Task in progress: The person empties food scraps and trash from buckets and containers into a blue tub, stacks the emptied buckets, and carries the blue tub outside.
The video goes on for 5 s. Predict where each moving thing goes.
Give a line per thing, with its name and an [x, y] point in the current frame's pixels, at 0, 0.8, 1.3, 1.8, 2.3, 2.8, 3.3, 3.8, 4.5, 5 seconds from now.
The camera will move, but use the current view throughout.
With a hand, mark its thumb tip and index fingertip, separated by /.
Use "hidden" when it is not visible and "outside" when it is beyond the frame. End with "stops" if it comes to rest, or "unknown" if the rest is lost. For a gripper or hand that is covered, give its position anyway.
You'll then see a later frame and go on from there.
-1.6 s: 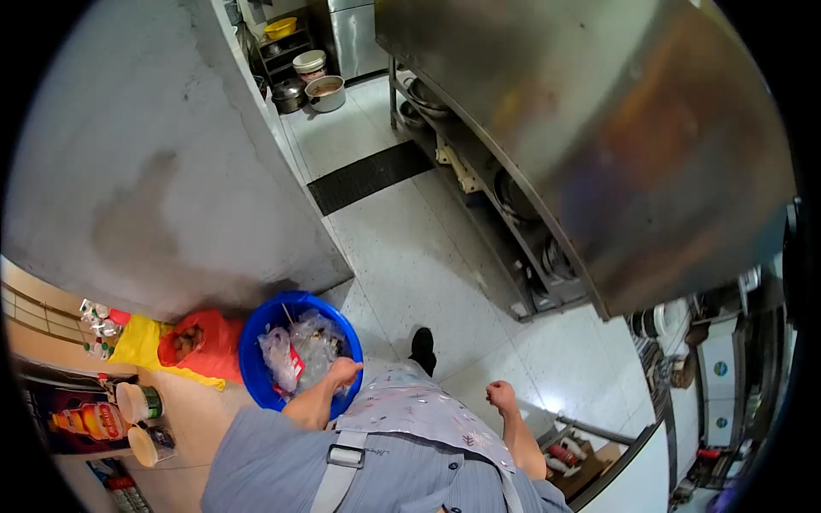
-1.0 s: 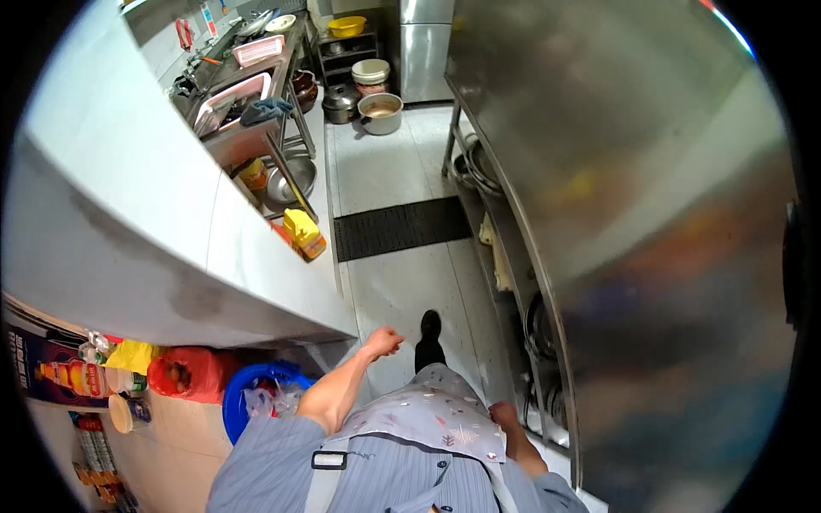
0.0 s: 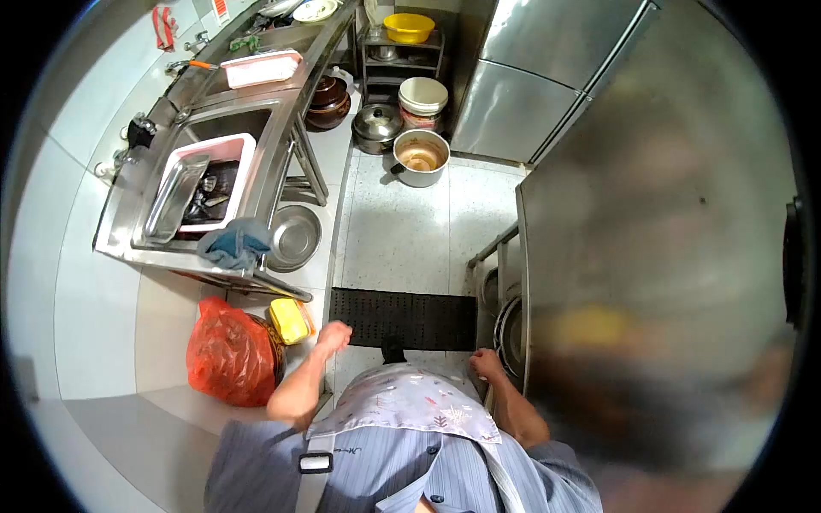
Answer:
white plastic bucket with red handle: [422, 103] [422, 103] [422, 103] [422, 103] [422, 103] [425, 97] [412, 85] [368, 144] [358, 204] [356, 249]
clear plastic bag with vegetable scraps: hidden hidden [416, 104] [416, 104] [416, 104] [418, 97] [410, 80] [369, 136] [357, 196] [362, 243]
left hand: [350, 331]/[348, 337] [354, 230]/[353, 233] [362, 133]/[360, 140] [365, 168]/[363, 170] [385, 149]/[386, 156] [392, 151]/[393, 158] [385, 124]/[387, 130] [363, 154]/[368, 170] [388, 224]/[386, 226] [395, 244]/[395, 248]
right hand: [471, 358]/[473, 359] [459, 178]/[461, 181] [446, 137]/[447, 142] [434, 104]/[433, 106] [431, 104]/[430, 109] [430, 102]/[430, 104] [431, 84]/[432, 87] [399, 116]/[398, 121] [364, 155]/[359, 161] [388, 138]/[394, 134]

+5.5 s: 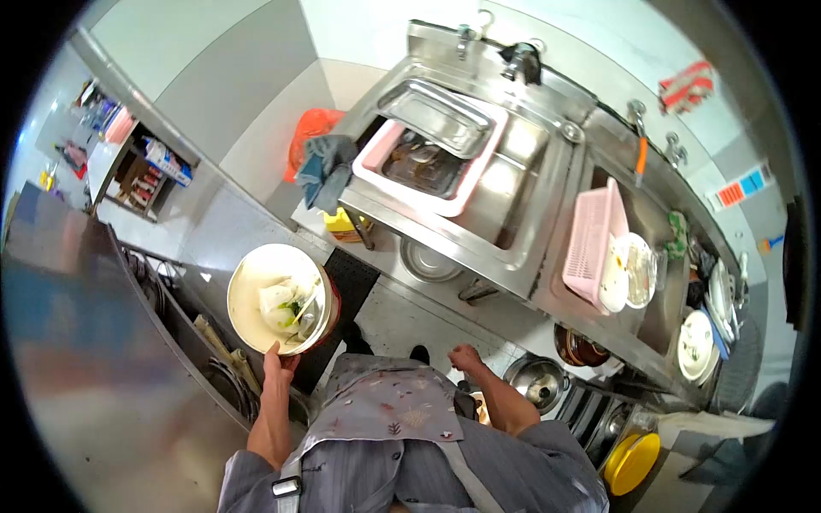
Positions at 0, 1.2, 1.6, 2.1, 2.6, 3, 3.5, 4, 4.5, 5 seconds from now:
white plastic bucket with red handle: [282, 300] [157, 226] [145, 181] [157, 173] [172, 145] [191, 118] [221, 130] [216, 113] [223, 98] [228, 116]
clear plastic bag with vegetable scraps: [290, 308] [183, 244] [166, 206] hidden hidden hidden hidden hidden [254, 142] [254, 142]
left hand: [277, 340]/[285, 340] [150, 255]/[157, 259] [137, 199]/[143, 206] [147, 212]/[153, 219] [150, 173]/[152, 177] [176, 119]/[176, 122] [194, 131]/[196, 133] [191, 108]/[196, 107] [186, 81]/[192, 77] [208, 102]/[211, 103]
right hand: [448, 355]/[452, 360] [173, 235]/[162, 229] [147, 205]/[149, 200] [157, 151]/[161, 152] [193, 118]/[195, 120] [212, 108]/[220, 108] [250, 128]/[252, 129] [233, 107]/[235, 110] [226, 104]/[229, 107] [240, 118]/[242, 121]

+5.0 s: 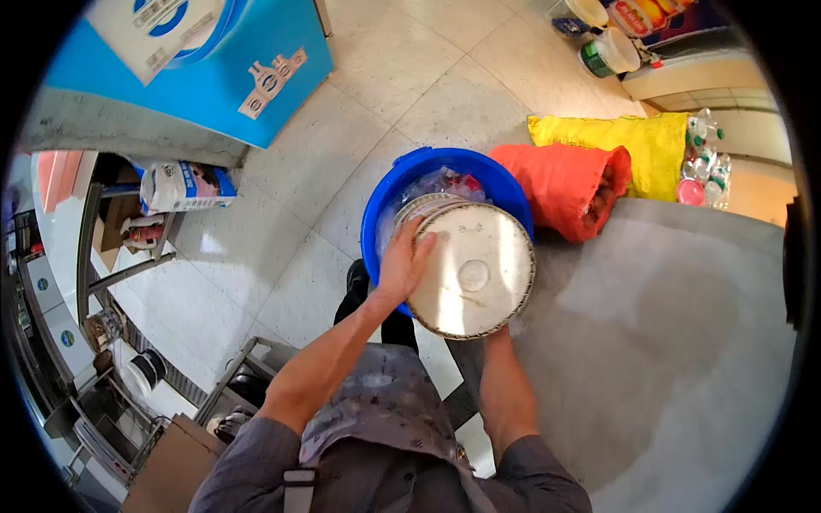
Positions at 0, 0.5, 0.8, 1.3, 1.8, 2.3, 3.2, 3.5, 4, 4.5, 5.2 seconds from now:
white plastic bucket with red handle: [462, 263] [445, 237] [472, 258] [472, 298] [474, 324] [429, 306] [345, 361] [339, 358] [330, 349] [348, 366] [348, 366]
left hand: [432, 241]/[419, 218] [417, 201]/[408, 193] [450, 242]/[437, 218] [466, 293]/[452, 252] [462, 325]/[456, 282] [298, 270]/[318, 259] [255, 351]/[290, 335] [254, 339]/[283, 327] [258, 316]/[273, 311] [269, 326]/[268, 299] [286, 353]/[275, 332]
right hand: [491, 275]/[484, 269] [469, 243]/[464, 239] [500, 274]/[495, 268] [504, 315]/[500, 306] [497, 348]/[494, 337] [505, 349]/[513, 336] [324, 459]/[318, 452] [315, 458]/[312, 451] [323, 454]/[316, 444] [384, 446]/[389, 438] [290, 435]/[290, 421]

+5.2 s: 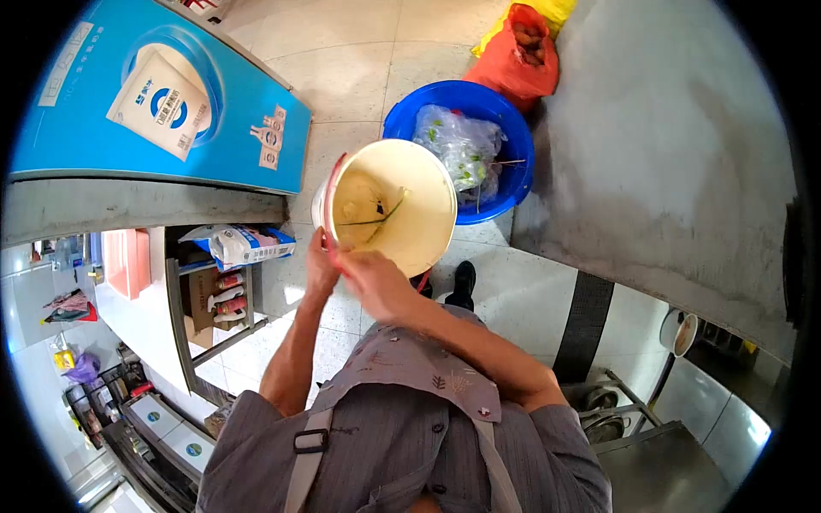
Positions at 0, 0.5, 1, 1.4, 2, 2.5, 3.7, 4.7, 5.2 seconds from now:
white plastic bucket with red handle: [386, 210] [384, 223] [418, 228] [409, 221] [369, 209] [373, 196] [448, 139] [428, 153] [414, 193]
crumpled white wrapper scrap: hidden hidden hidden [388, 198] [483, 131] hidden hidden hidden hidden
left hand: [346, 244]/[334, 235] [309, 244]/[305, 209] [332, 246]/[333, 187] [335, 215]/[334, 170] [309, 202]/[301, 186] [341, 195]/[319, 187] [503, 156]/[492, 116] [306, 180]/[307, 173] [315, 221]/[329, 216]
right hand: [352, 274]/[347, 258] [394, 229]/[397, 227] [372, 172]/[371, 162] [411, 180]/[408, 177] [519, 106]/[518, 98] [371, 226]/[390, 180] [532, 195]/[531, 185] [484, 186]/[506, 170] [410, 266]/[408, 252]

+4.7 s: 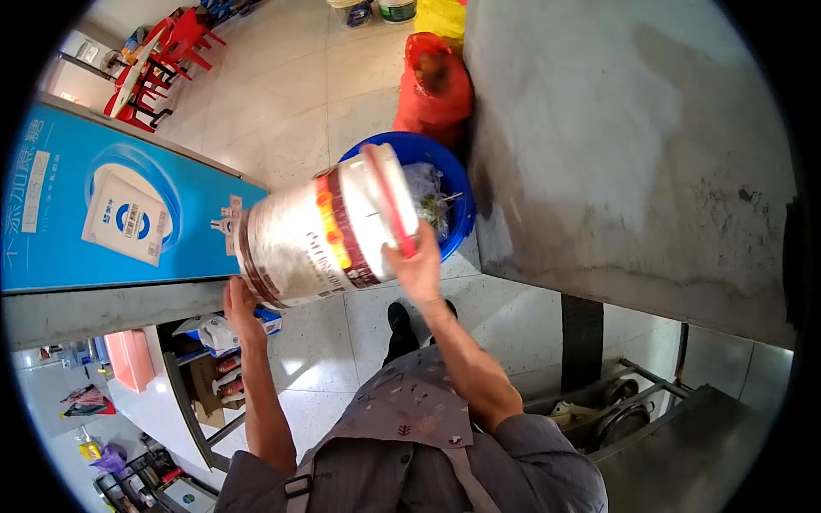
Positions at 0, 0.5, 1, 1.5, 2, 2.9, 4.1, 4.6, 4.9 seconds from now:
white plastic bucket with red handle: [328, 231] [343, 264] [346, 286] [290, 286] [260, 229] [241, 123] [374, 13] [406, 2] outside
left hand: [235, 282]/[241, 271] [252, 313]/[272, 302] [292, 327]/[286, 324] [242, 347]/[236, 344] [200, 281]/[198, 278] [191, 132]/[188, 135] [247, 59]/[246, 66] [291, 8]/[289, 13] outside
right hand: [388, 245]/[407, 222] [343, 335]/[336, 323] [349, 354]/[341, 345] [338, 346]/[330, 311] [251, 264]/[259, 259] [230, 120]/[235, 128] outside outside outside

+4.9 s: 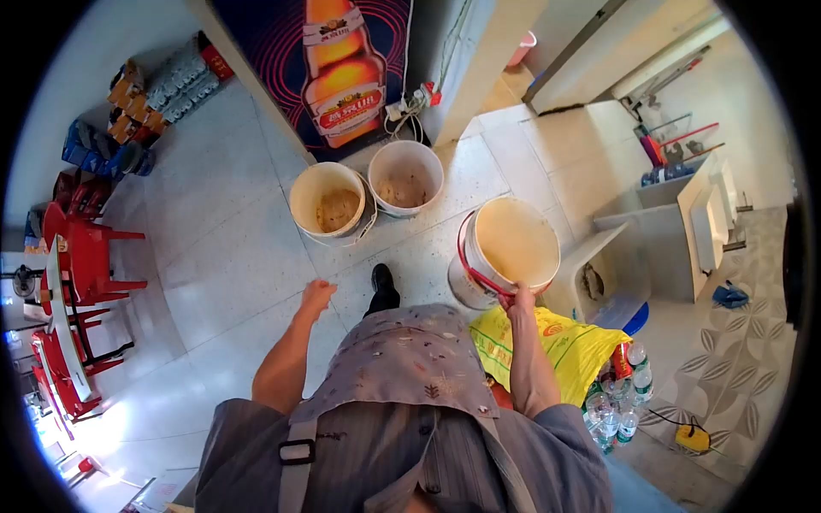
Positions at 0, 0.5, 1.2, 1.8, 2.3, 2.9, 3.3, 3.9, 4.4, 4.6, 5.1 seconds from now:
white plastic bucket with red handle: [507, 253] [512, 218] [475, 158] stops
large blue plastic tub: [507, 485] [507, 485] [507, 485] [507, 485] [507, 485] [507, 485] [507, 485] [507, 485] [507, 485] [507, 485] [511, 504]
left hand: [334, 288]/[331, 291] [355, 258]/[349, 259] [428, 224]/[419, 228] [378, 323]/[375, 324] [413, 433]/[420, 432] [423, 455]/[426, 451] [437, 445]/[437, 438] [474, 491]/[473, 486] [433, 447]/[428, 444] [416, 463]/[411, 454] [429, 482]/[424, 473]
right hand: [516, 277]/[511, 280] [523, 221]/[520, 227] [483, 196]/[483, 198] [440, 207]/[439, 207] [343, 320]/[340, 317] [297, 425]/[297, 420] [333, 467]/[333, 463] [409, 507]/[407, 504] [448, 503]/[448, 493] [455, 498]/[457, 487] outside/[460, 511]

